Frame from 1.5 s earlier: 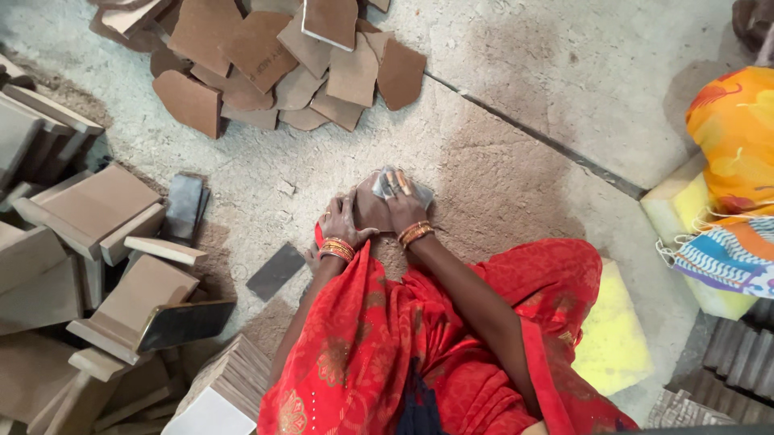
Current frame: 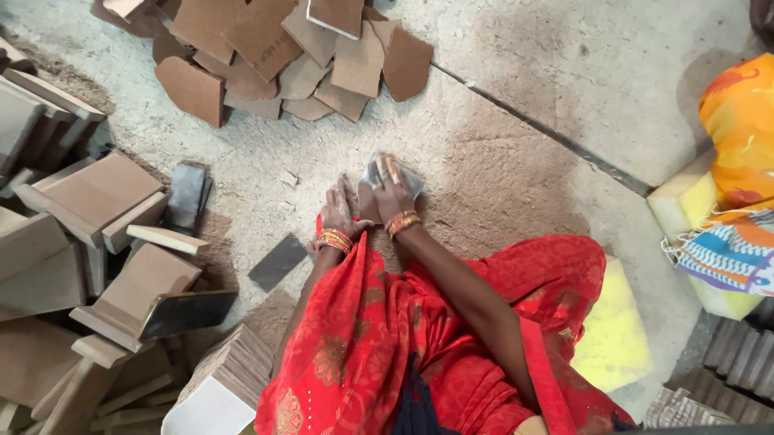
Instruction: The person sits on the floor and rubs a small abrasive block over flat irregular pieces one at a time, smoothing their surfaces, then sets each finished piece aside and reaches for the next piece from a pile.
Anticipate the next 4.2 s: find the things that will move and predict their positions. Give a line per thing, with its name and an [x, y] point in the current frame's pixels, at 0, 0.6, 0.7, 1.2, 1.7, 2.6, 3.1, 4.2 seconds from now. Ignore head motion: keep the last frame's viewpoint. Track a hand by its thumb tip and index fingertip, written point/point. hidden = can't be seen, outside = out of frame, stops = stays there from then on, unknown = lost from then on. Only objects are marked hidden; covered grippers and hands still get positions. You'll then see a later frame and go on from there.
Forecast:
grey abrasive block: [393, 178] [388, 188] [386, 207] [394, 208] [394, 193] [398, 188] [409, 209] [396, 217]
left hand: [375, 224]/[337, 170] [375, 222]/[329, 173] [374, 220]/[331, 173] [375, 224]/[350, 182] [377, 224]/[352, 187] [376, 222]/[350, 183] [377, 226]/[356, 180] [352, 207]/[341, 177]
right hand: [380, 181]/[370, 163] [373, 195]/[360, 182] [371, 209]/[357, 192] [383, 207]/[369, 195] [392, 200]/[378, 180] [387, 194]/[375, 172] [405, 217]/[388, 198] [377, 228]/[368, 205]

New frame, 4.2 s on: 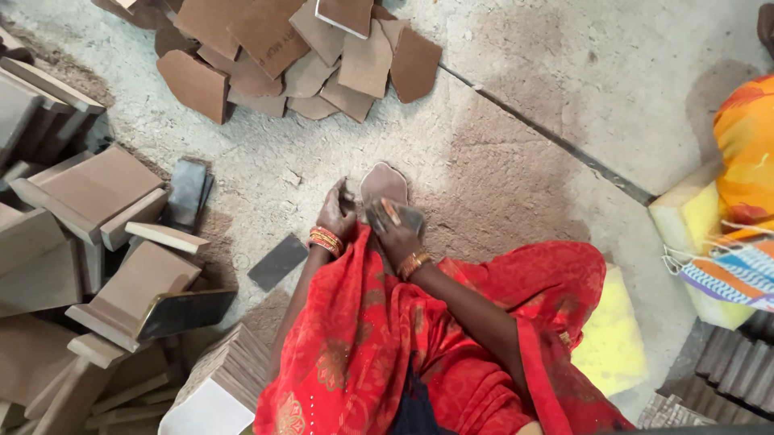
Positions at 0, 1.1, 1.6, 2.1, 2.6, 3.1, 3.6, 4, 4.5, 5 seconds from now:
brown arch-shaped flat piece: [385, 190] [385, 182] [377, 166] [380, 175] [379, 171] [386, 171] [381, 164] [388, 170] stops
grey abrasive block: [397, 217] [418, 207] [407, 156] [412, 161] [404, 181] [406, 204] [386, 153] [391, 167] [392, 165] [406, 200]
left hand: [353, 206]/[343, 175] [383, 210]/[357, 181] [376, 201]/[354, 166] [373, 200]/[358, 169] [370, 195]/[357, 169] [366, 184]/[361, 167] [369, 187]/[352, 170] [374, 193]/[351, 169] [375, 193]/[350, 168] [371, 194]/[362, 170]
right hand: [377, 227]/[369, 204] [418, 219]/[412, 200] [389, 163]/[385, 148] [403, 174]/[396, 171] [392, 188]/[386, 180] [392, 204]/[380, 187] [365, 164]/[371, 164] [371, 176]/[374, 175] [370, 175]/[373, 172] [395, 207]/[385, 195]

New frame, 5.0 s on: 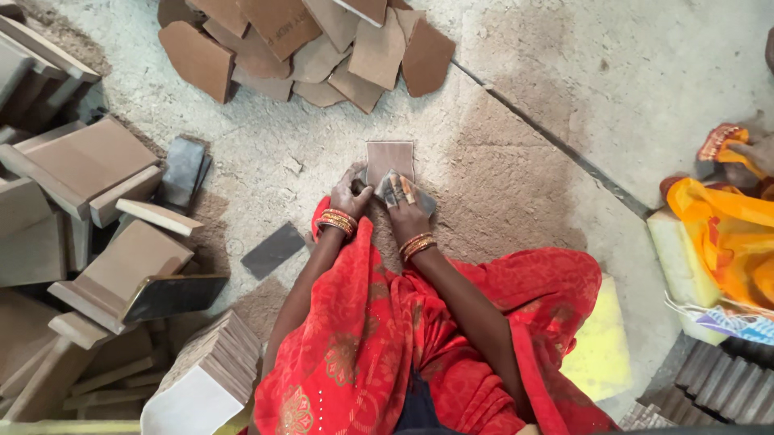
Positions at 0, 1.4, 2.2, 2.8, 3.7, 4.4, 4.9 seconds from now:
brown arch-shaped flat piece: [389, 168] [389, 170] [386, 172] [391, 169] [392, 168] [387, 175] [391, 202]
grey abrasive block: [405, 196] [417, 182] [419, 158] [407, 210] [402, 202] [414, 155] [410, 237]
left hand: [371, 188]/[363, 162] [369, 181]/[366, 163] [369, 181]/[366, 164] [368, 177]/[366, 164] [352, 172]/[353, 160] [370, 179]/[363, 170] [374, 186]/[367, 184]
right hand: [393, 202]/[384, 189] [412, 186]/[400, 167] [409, 161]/[398, 135] [394, 215]/[382, 196] [384, 213]/[378, 202] [397, 157]/[392, 135] [400, 239]/[385, 223]

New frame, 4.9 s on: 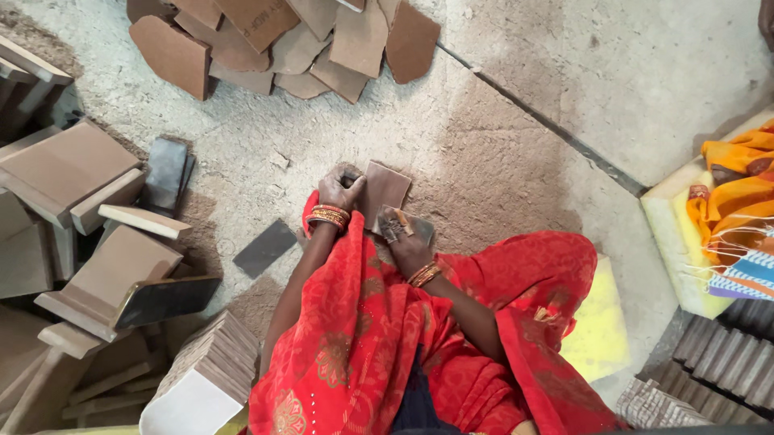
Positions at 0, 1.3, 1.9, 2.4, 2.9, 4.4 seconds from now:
brown arch-shaped flat piece: [383, 192] [378, 181] [372, 180] [375, 177] [375, 175] [379, 167]
grey abrasive block: [405, 226] [402, 210] [396, 169] [385, 170] [412, 164] [389, 174]
left hand: [366, 176]/[359, 174] [379, 222]/[352, 161] [370, 214]/[346, 165] [369, 208]/[334, 159] [374, 208]/[339, 154] [352, 175]/[328, 150]
right hand: [395, 229]/[379, 213] [395, 221]/[388, 202] [386, 178]/[374, 170] [367, 184]/[360, 166] [395, 176]/[391, 153] [378, 183]/[364, 166]

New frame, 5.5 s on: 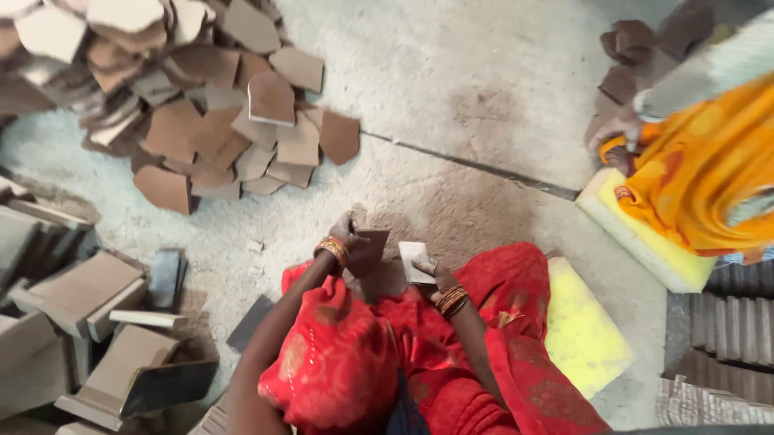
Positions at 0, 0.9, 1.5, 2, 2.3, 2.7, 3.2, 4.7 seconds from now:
brown arch-shaped flat piece: [368, 251] [378, 205] [380, 255] [387, 248] [390, 239] [380, 245] [383, 248] [379, 252]
grey abrasive block: [416, 262] [427, 224] [387, 246] [392, 235] [401, 216] [388, 234] [393, 233] [387, 237]
left hand: [370, 237]/[356, 222] [380, 212]/[366, 210] [388, 247]/[379, 248] [393, 236]/[388, 238] [397, 229]/[391, 225] [386, 237]/[379, 239] [390, 235]/[384, 230] [390, 247]/[381, 237]
right hand: [420, 265]/[413, 254] [418, 241]/[414, 218] [396, 255]/[375, 241] [402, 253]/[392, 248] [404, 223]/[384, 207] [395, 245]/[375, 224] [396, 244]/[381, 234] [396, 248]/[385, 239]

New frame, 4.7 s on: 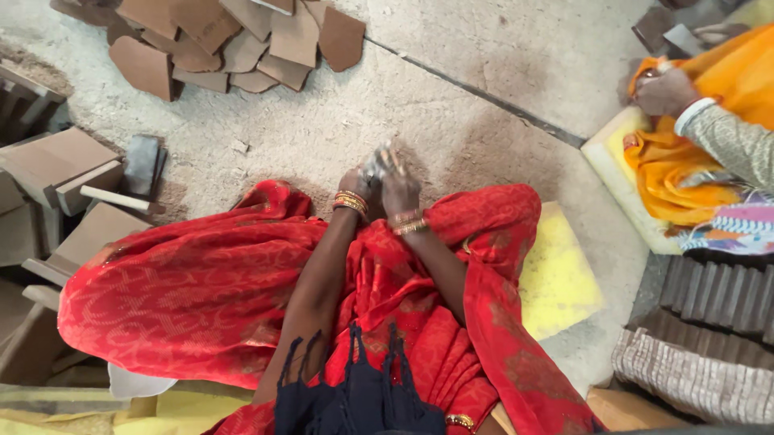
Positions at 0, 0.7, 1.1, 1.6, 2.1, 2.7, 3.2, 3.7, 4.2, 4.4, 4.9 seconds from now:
brown arch-shaped flat piece: [371, 179] [368, 174] [374, 161] [346, 179] [348, 186] [358, 177] [359, 178] [362, 182] [360, 179] [361, 182] [356, 177]
grey abrasive block: [381, 162] [380, 151] [396, 141] [356, 168] [356, 170] [372, 157] [384, 174] [377, 170] [373, 159] [367, 155] [387, 187]
left hand: [383, 175]/[375, 164] [378, 166]/[371, 167] [383, 163]/[381, 147] [360, 171]/[354, 167] [361, 177]/[355, 173] [366, 175]/[362, 162] [370, 178]/[366, 165] [373, 181]/[367, 170] [368, 180]/[368, 170] [370, 182]/[368, 173] [366, 176]/[365, 168]
right hand: [390, 175]/[379, 163] [381, 168]/[372, 152] [400, 152]/[392, 133] [369, 182]/[359, 170] [364, 183]/[354, 171] [376, 168]/[364, 142] [384, 174]/[391, 168] [377, 169]/[388, 167] [371, 162]/[388, 152] [372, 159]/[381, 148] [379, 182]/[396, 184]

